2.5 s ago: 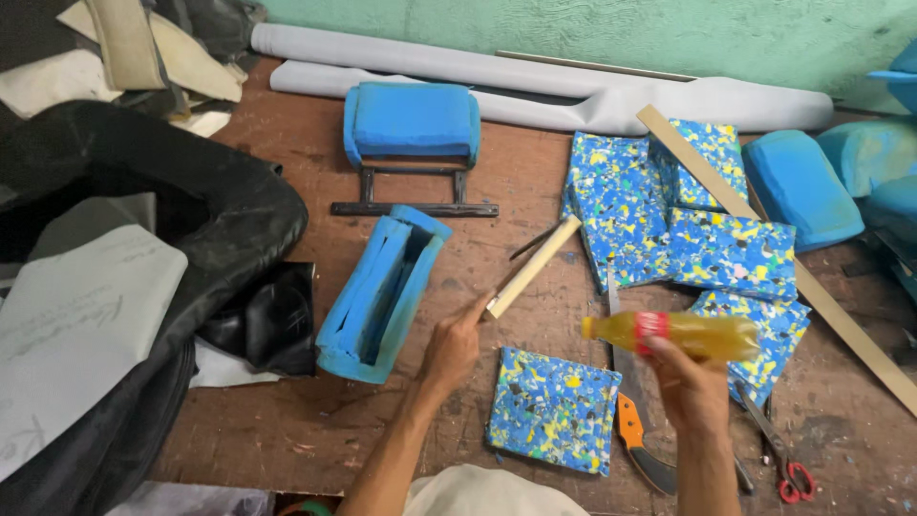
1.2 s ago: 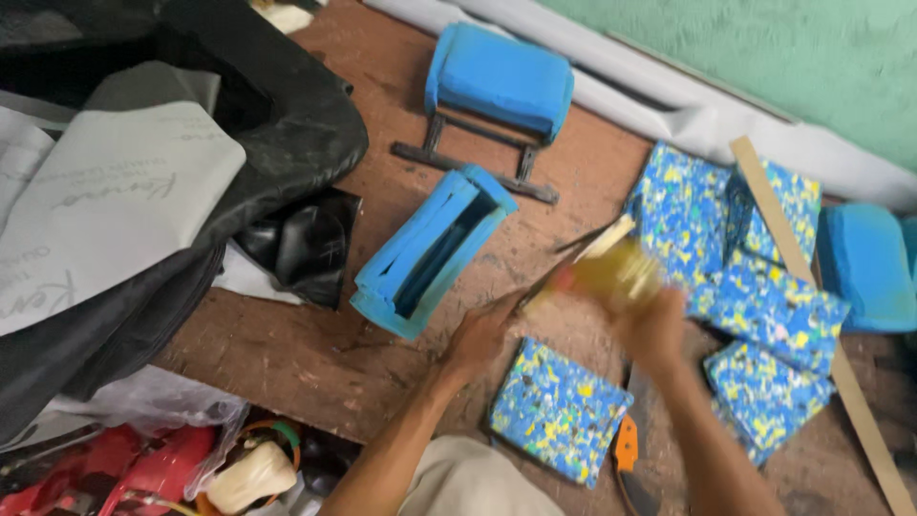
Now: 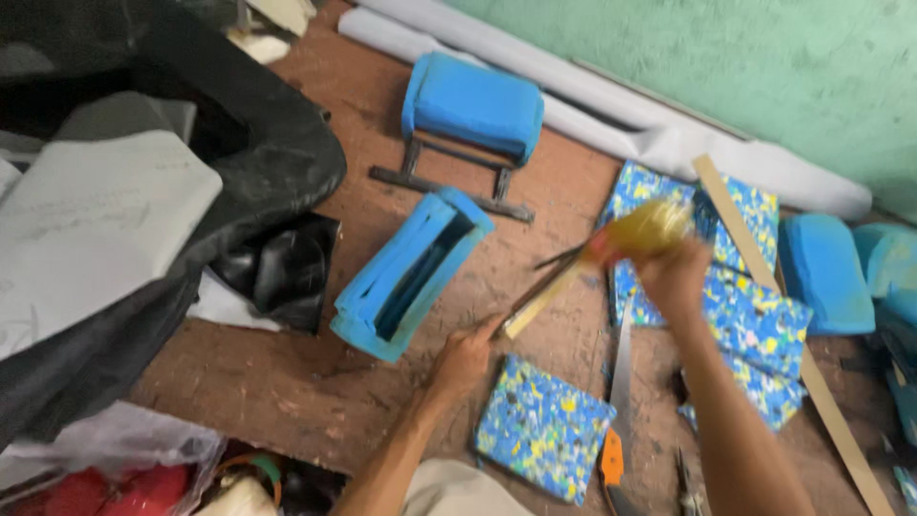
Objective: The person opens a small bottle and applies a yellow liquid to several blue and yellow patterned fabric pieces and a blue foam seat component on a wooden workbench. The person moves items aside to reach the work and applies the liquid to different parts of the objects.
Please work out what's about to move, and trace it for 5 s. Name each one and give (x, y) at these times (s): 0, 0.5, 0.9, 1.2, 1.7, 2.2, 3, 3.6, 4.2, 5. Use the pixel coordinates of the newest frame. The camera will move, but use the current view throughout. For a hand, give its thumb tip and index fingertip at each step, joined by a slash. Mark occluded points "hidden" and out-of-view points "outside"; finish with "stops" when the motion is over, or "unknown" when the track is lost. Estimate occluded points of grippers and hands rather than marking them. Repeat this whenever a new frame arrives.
plastic cola bottle of yellow glue: (640, 234) (652, 221) (625, 240) (663, 238) (695, 395) (682, 474) (614, 422) (593, 400) (611, 421) (593, 467)
wooden board with black metal brackets: (545, 294) (544, 283) (542, 282) (554, 273) (555, 300) (562, 344) (542, 359) (544, 362) stops
left hand: (491, 336)/(503, 310) (489, 332)/(502, 301) (496, 328)/(505, 302) (493, 331)/(504, 301) (491, 345)/(503, 319) (523, 380)/(529, 358) (502, 406)/(513, 386) (502, 410)/(511, 397) (502, 430)/(511, 413) (482, 418)/(485, 390)
right hand: (619, 250)/(626, 245) (622, 247)/(627, 237) (583, 281)/(593, 267) (630, 263)/(646, 259) (674, 387)/(694, 375) (678, 472)/(688, 460) (579, 425)/(594, 417) (583, 397)/(586, 386) (582, 426)/(586, 415) (564, 456)/(579, 444)

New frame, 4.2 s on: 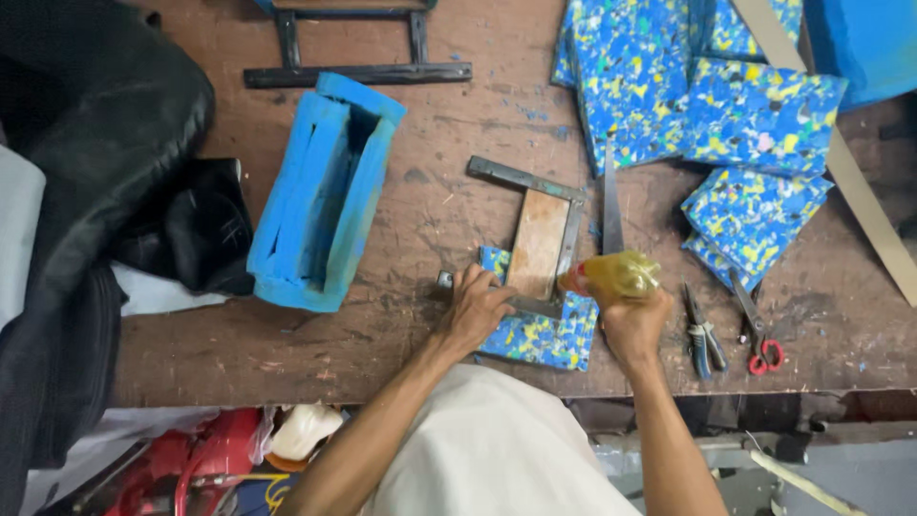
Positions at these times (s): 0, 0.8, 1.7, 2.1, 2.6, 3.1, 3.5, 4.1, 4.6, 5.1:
plastic cola bottle of yellow glue: (613, 278) (602, 326) (586, 250) (584, 276) (562, 272) (601, 179) (588, 194) (607, 217) (597, 243) (763, 338)
wooden board with black metal brackets: (540, 245) (537, 241) (538, 240) (543, 240) (543, 237) (536, 246) (533, 250) (535, 250) (536, 249) (547, 216)
blue and yellow speckled foam square: (537, 315) (537, 315) (537, 315) (537, 315) (537, 315) (537, 315) (537, 315) (537, 315) (537, 315) (589, 276)
left hand: (510, 311)/(515, 294) (488, 306)/(484, 278) (487, 300)/(483, 279) (489, 301)/(487, 282) (487, 306)/(485, 286) (487, 305)/(484, 286) (486, 308)/(482, 287) (486, 310)/(483, 288) (485, 312)/(486, 283) (505, 240)/(499, 224)
right hand: (585, 291)/(587, 279) (572, 323)/(585, 308) (567, 253)/(572, 240) (566, 273)/(566, 267) (556, 262)/(561, 251) (573, 183)/(584, 170) (577, 194)/(590, 177) (587, 225)/(593, 212) (584, 245)/(595, 228) (731, 318)/(764, 320)

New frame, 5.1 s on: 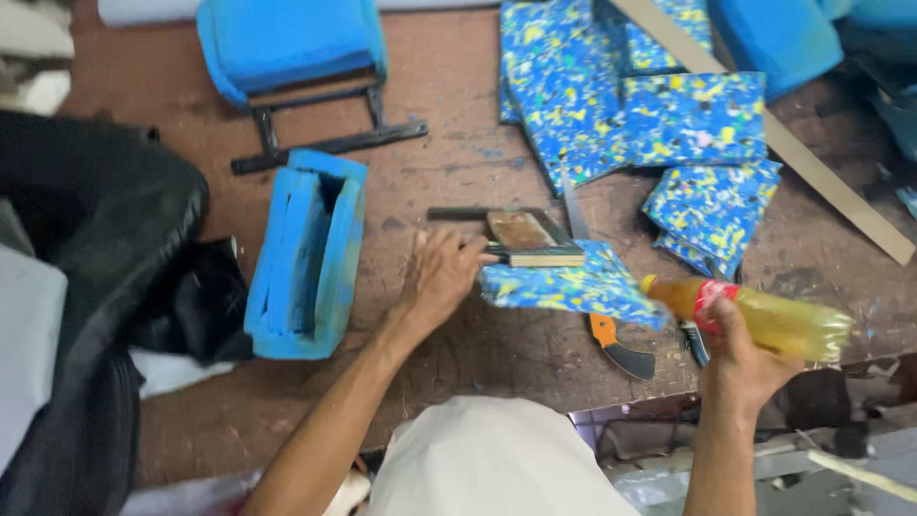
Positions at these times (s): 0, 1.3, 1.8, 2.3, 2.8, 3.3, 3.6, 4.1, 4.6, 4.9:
plastic cola bottle of yellow glue: (752, 317) (603, 330) (607, 320) (644, 341) (641, 362) (607, 362) (652, 384) (907, 458) hidden hidden
wooden board with black metal brackets: (524, 238) (398, 174) (442, 244) (490, 292) (483, 289) (462, 280) (481, 281) (785, 287) (826, 260) (801, 233)
blue and yellow speckled foam square: (567, 285) (501, 311) (501, 311) (501, 311) (501, 311) (501, 311) (499, 297) (807, 300) (819, 277) (785, 245)
left hand: (489, 267)/(482, 253) (304, 238)/(333, 252) (352, 287)/(375, 307) (414, 306)/(429, 329) (418, 299)/(402, 307) (396, 299)/(398, 297) (428, 301)/(423, 290) (720, 282)/(706, 264) (788, 255)/(760, 241) (660, 264)/(642, 260)
right hand: (717, 302)/(749, 299) (580, 323)/(598, 317) (605, 306)/(602, 304) (658, 323)/(644, 321) (653, 351)/(643, 348) (620, 356)/(605, 350) (671, 379)/(656, 369) outside (798, 284)/(775, 289) (726, 235)/(708, 243)

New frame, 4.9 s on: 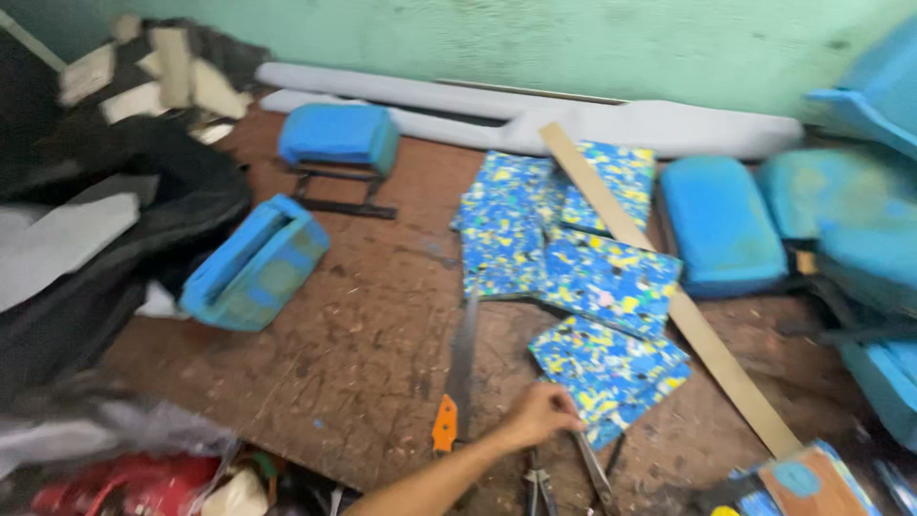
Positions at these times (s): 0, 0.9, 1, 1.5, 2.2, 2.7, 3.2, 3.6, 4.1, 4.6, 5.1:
plastic cola bottle of yellow glue: hidden (504, 420) (496, 425) (422, 385) (364, 354) (364, 354) (364, 354) (364, 354) (364, 354) (364, 354) (350, 370)
hollow blue foam seat cover: (256, 264) (290, 265) (299, 270) (320, 307) (324, 321) (340, 320) (339, 320) (332, 317) (333, 320) (304, 311) (311, 301)
left hand: (586, 428)/(573, 416) (294, 289)/(267, 261) (304, 301)/(284, 271) (334, 345)/(319, 310) (284, 321)/(268, 295) (335, 324)/(331, 276) (343, 302)/(344, 284) (354, 331)/(355, 280) (346, 328)/(347, 284) (365, 357)/(361, 310) (375, 365)/(384, 302)
right hand: (704, 446)/(689, 448) (545, 386)/(543, 390) (532, 398)/(532, 401) (452, 388)/(502, 370) (378, 365)/(388, 342) (392, 356)/(416, 304) (398, 335)/(408, 299) (367, 329)/(413, 262) (371, 321)/(422, 273) (375, 361)/(410, 324) (403, 363)/(427, 331)

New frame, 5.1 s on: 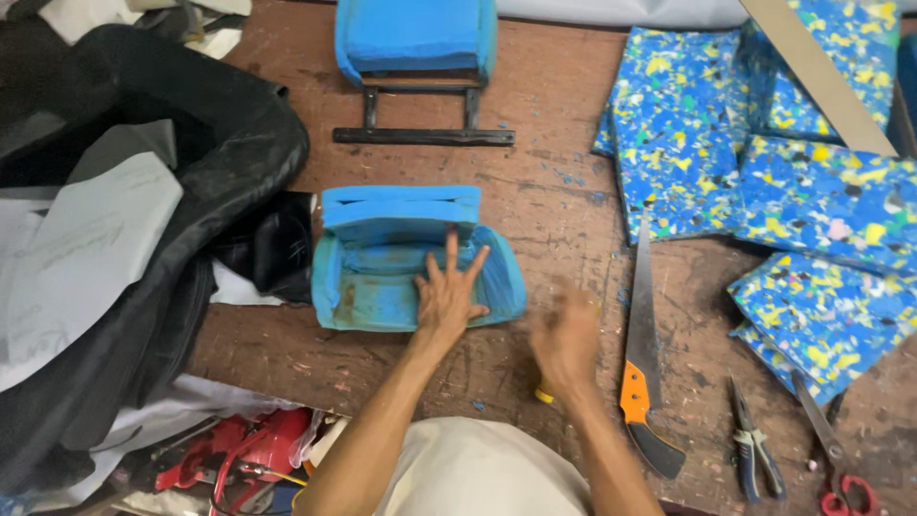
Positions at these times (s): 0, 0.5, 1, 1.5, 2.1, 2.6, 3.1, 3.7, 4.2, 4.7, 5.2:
plastic cola bottle of yellow glue: (556, 365) (567, 320) (484, 243) (479, 264) (496, 269) (485, 311) (485, 322) (490, 319) (380, 327) (365, 328) (371, 326)
hollow blue foam seat cover: (415, 261) (421, 257) (427, 252) (427, 251) (439, 257) (441, 256) (439, 274) (441, 277) (459, 272) (470, 268) (456, 271)
left hand: (485, 315)/(486, 246) (492, 313)/(469, 232) (498, 308)/(463, 227) (502, 307)/(470, 229) (461, 319)/(489, 240) (467, 316)/(489, 243) (417, 303)/(436, 285) (365, 300)/(416, 262) (397, 286)/(451, 270) (413, 288)/(462, 282) (396, 290)/(446, 279)
right hand: (532, 316)/(558, 279) (564, 326)/(580, 302) (487, 243)/(497, 219) (492, 260)/(497, 239) (510, 272)/(516, 250) (510, 304)/(510, 282) (512, 319)/(522, 291) (528, 327)/(546, 304) (464, 341)/(480, 306) (467, 346)/(456, 310) (457, 342)/(459, 319)

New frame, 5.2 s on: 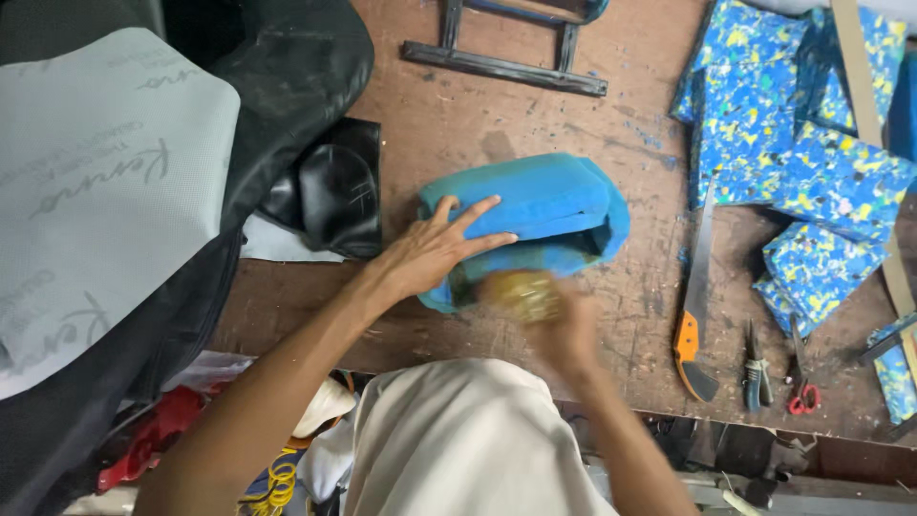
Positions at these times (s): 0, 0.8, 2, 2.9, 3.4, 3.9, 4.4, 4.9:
plastic cola bottle of yellow glue: (521, 295) (506, 261) (537, 264) (537, 282) (554, 282) (575, 278) (589, 287) (577, 322)
hollow blue foam seat cover: (521, 229) (536, 214) (537, 220) (542, 230) (543, 227) (541, 222) (545, 227) (545, 229)
left hand: (444, 248)/(513, 238) (454, 231)/(519, 200) (456, 238)/(521, 208) (478, 255)/(539, 229) (484, 262)/(539, 235) (474, 267)/(537, 236) (490, 268)/(554, 250) (496, 273)/(559, 253)
right hand: (523, 303)/(526, 280) (487, 275)/(502, 241) (551, 252)/(544, 239) (557, 276)/(553, 255) (568, 275)/(570, 261) (578, 279)/(580, 260) (597, 284)/(602, 263) (557, 331)/(576, 306)

